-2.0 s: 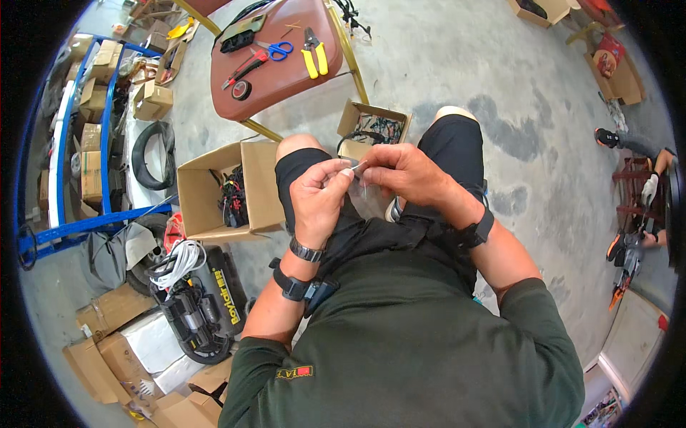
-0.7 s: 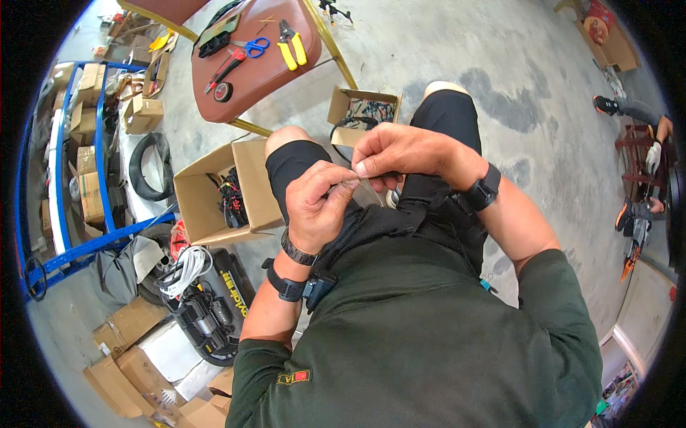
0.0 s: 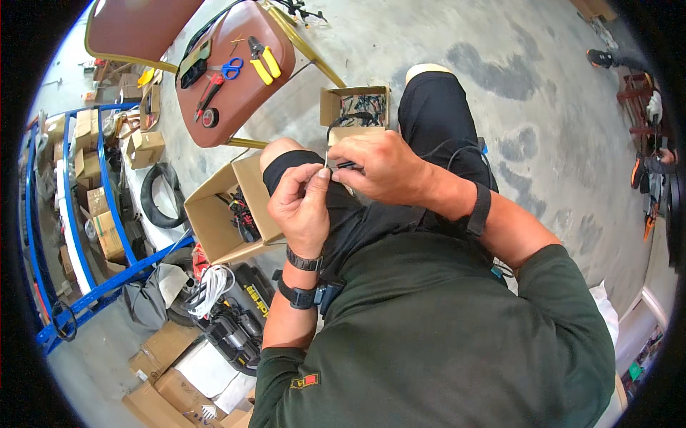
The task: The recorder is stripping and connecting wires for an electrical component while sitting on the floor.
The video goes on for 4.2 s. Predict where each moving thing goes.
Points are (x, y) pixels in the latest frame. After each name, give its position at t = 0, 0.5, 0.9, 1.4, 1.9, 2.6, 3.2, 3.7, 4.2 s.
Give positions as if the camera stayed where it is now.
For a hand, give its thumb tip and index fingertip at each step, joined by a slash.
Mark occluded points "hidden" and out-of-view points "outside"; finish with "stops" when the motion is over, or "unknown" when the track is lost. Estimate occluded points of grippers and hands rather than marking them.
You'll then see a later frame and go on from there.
black cable with stripped wire ends: (343, 166) (330, 167) (340, 174) (355, 179) (354, 174) (357, 173) (349, 176) (381, 217) (356, 174)
left hand: (323, 172)/(319, 168) (323, 173)/(320, 169) (330, 179)/(331, 173) (339, 186)/(338, 181) (335, 178)/(336, 174) (337, 183)/(336, 179) (340, 172)/(340, 167) (365, 213)/(369, 208) (342, 170)/(342, 166)
right hand: (338, 172)/(340, 159) (340, 171)/(339, 159) (345, 172)/(340, 168) (364, 192)/(355, 186) (352, 180)/(355, 169) (357, 154)/(353, 141) (354, 171)/(357, 164) (390, 224)/(386, 220) (360, 182)/(363, 159)

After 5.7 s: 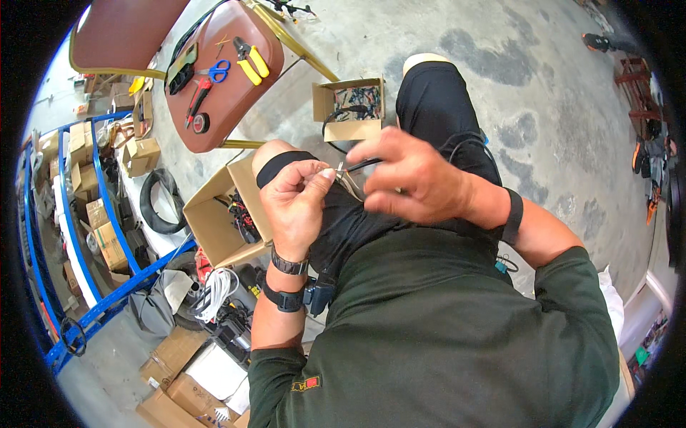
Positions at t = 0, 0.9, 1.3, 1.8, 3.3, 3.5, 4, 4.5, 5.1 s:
yellow-handled wire stripper: (248, 59) (248, 59) (248, 59) (248, 59) (248, 59) (248, 59) (269, 56) (361, 159) (377, 215)
black cable with stripped wire ends: (354, 167) (350, 169) (380, 227) (362, 168) (355, 178) (344, 182) (322, 163) (325, 163) (346, 164)
left hand: (328, 171)/(327, 168) (337, 166)/(337, 163) (364, 225)/(373, 220) (337, 170)/(336, 170) (327, 189)/(326, 188) (318, 194)/(318, 192) (295, 175)/(297, 172) (295, 171)/(299, 168) (311, 182)/(309, 172)
right hand: (374, 194)/(374, 182) (357, 166)/(355, 158) (387, 232)/(386, 232) (359, 184)/(365, 154) (331, 96)/(331, 84) (268, 79)/(267, 50) (296, 64)/(287, 51) (409, 180)/(372, 157) (413, 225)/(384, 213)

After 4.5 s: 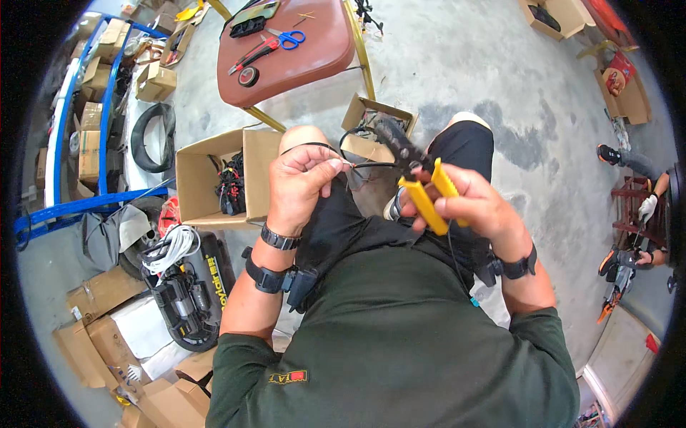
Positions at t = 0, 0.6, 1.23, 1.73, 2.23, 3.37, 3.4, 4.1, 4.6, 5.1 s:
yellow-handled wire stripper: (416, 173) (408, 223) (410, 222) (406, 220) (405, 219) (403, 215) (403, 216) (411, 217) (410, 220) (415, 143)
black cable with stripped wire ends: (367, 165) (389, 173) (389, 171) (387, 178) (389, 176) (384, 171) (384, 171) (383, 174) stops
left hand: (337, 160)/(341, 160) (353, 175)/(355, 166) (353, 173)/(354, 171) (350, 178)/(355, 175) (350, 178)/(357, 174) (352, 170)/(354, 165) (351, 170)/(354, 165) (350, 172)/(352, 169) (347, 176)/(352, 169) (344, 171)/(345, 170)
right hand: (440, 206)/(411, 177) (427, 244)/(402, 227) (425, 239)/(406, 227) (419, 240)/(405, 234) (418, 238)/(408, 233) (419, 242)/(400, 228) (418, 242)/(399, 228) (419, 240)/(408, 236) (423, 243)/(405, 234) (424, 162)/(408, 152)

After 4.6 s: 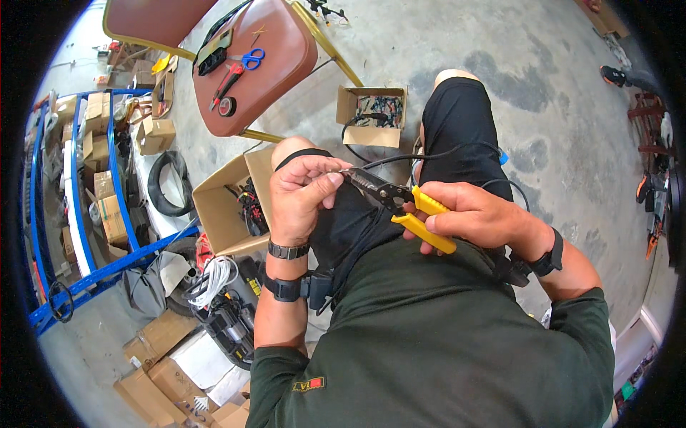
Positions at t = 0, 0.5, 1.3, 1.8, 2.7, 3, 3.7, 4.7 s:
yellow-handled wire stripper: (402, 203) (382, 122) (276, 41) stops
black cable with stripped wire ends: (370, 165) (369, 163) (345, 151) (336, 159) (351, 181) (350, 178) (356, 184) (364, 195)
left hand: (334, 174)/(337, 165) (332, 170)/(333, 168) (317, 161)/(315, 158) (329, 167)/(324, 155) (345, 186)/(345, 186) (341, 186)/(341, 186) (347, 194)/(340, 191) (344, 197)/(335, 196)
right hand: (427, 223)/(408, 218) (402, 137)/(386, 132) (316, 113)/(317, 110) (338, 154)/(337, 162) (358, 186)/(363, 187) (355, 184)/(358, 176) (347, 170)/(353, 180) (357, 193)/(352, 200)

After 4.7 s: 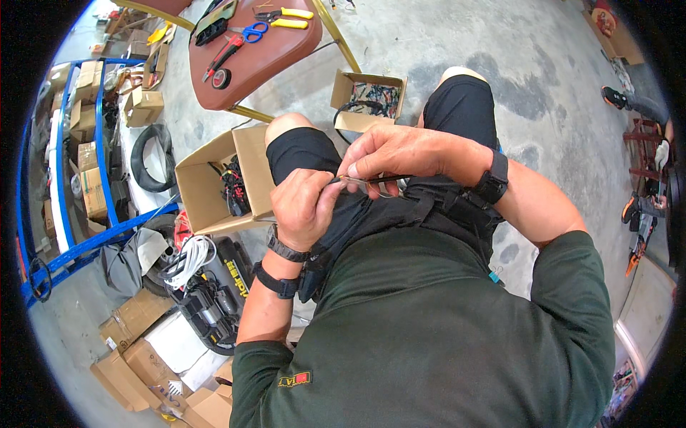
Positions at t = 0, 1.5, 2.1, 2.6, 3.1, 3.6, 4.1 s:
black cable with stripped wire ends: (359, 181) (360, 197) (354, 207) (351, 207) (342, 194) (333, 194) (349, 219)
left hand: (337, 181)/(329, 179) (337, 202)/(339, 196) (340, 213)/(338, 202) (343, 211)/(340, 204) (338, 200)/(338, 195) (323, 197)/(320, 196) (338, 223)/(328, 219)
right hand: (352, 178)/(346, 185) (354, 198)/(354, 205) (348, 207)/(349, 216) (348, 203)/(346, 205) (349, 198)/(339, 195) (346, 194)/(341, 199) (344, 215)/(344, 217)

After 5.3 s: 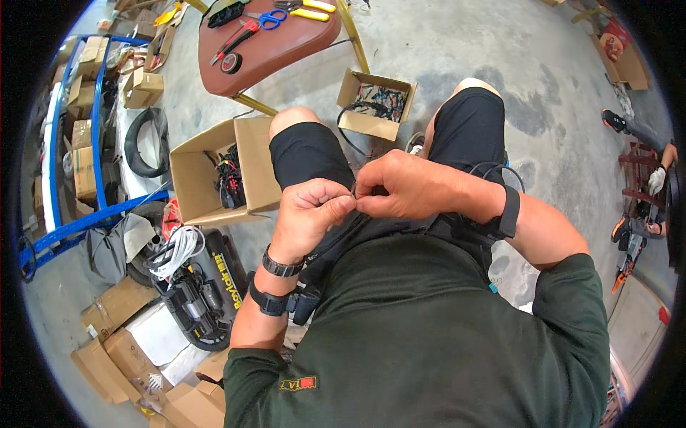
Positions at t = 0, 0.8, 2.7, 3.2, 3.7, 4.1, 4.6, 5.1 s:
yellow-handled wire stripper: (302, 6) (302, 6) (302, 6) (302, 6) (309, 10) (424, 48) (420, 205) (417, 205)
black cable with stripped wire ends: (357, 192) (356, 185) (359, 206) (381, 194) (368, 168) (373, 161) (369, 194) (359, 184)
left hand: (349, 200)/(350, 200) (344, 196)/(336, 185) (345, 211)/(347, 204) (352, 198)/(351, 192) (348, 175)/(350, 167) (336, 164)/(341, 153) (339, 195)/(341, 184) (348, 192)/(350, 181)
right hand: (362, 208)/(366, 203) (373, 192)/(367, 181) (357, 208)/(357, 215) (335, 70)/(324, 56) (330, 22)/(321, 3) (442, 79)/(402, 64) (425, 217)/(413, 225) (420, 218)/(420, 229)

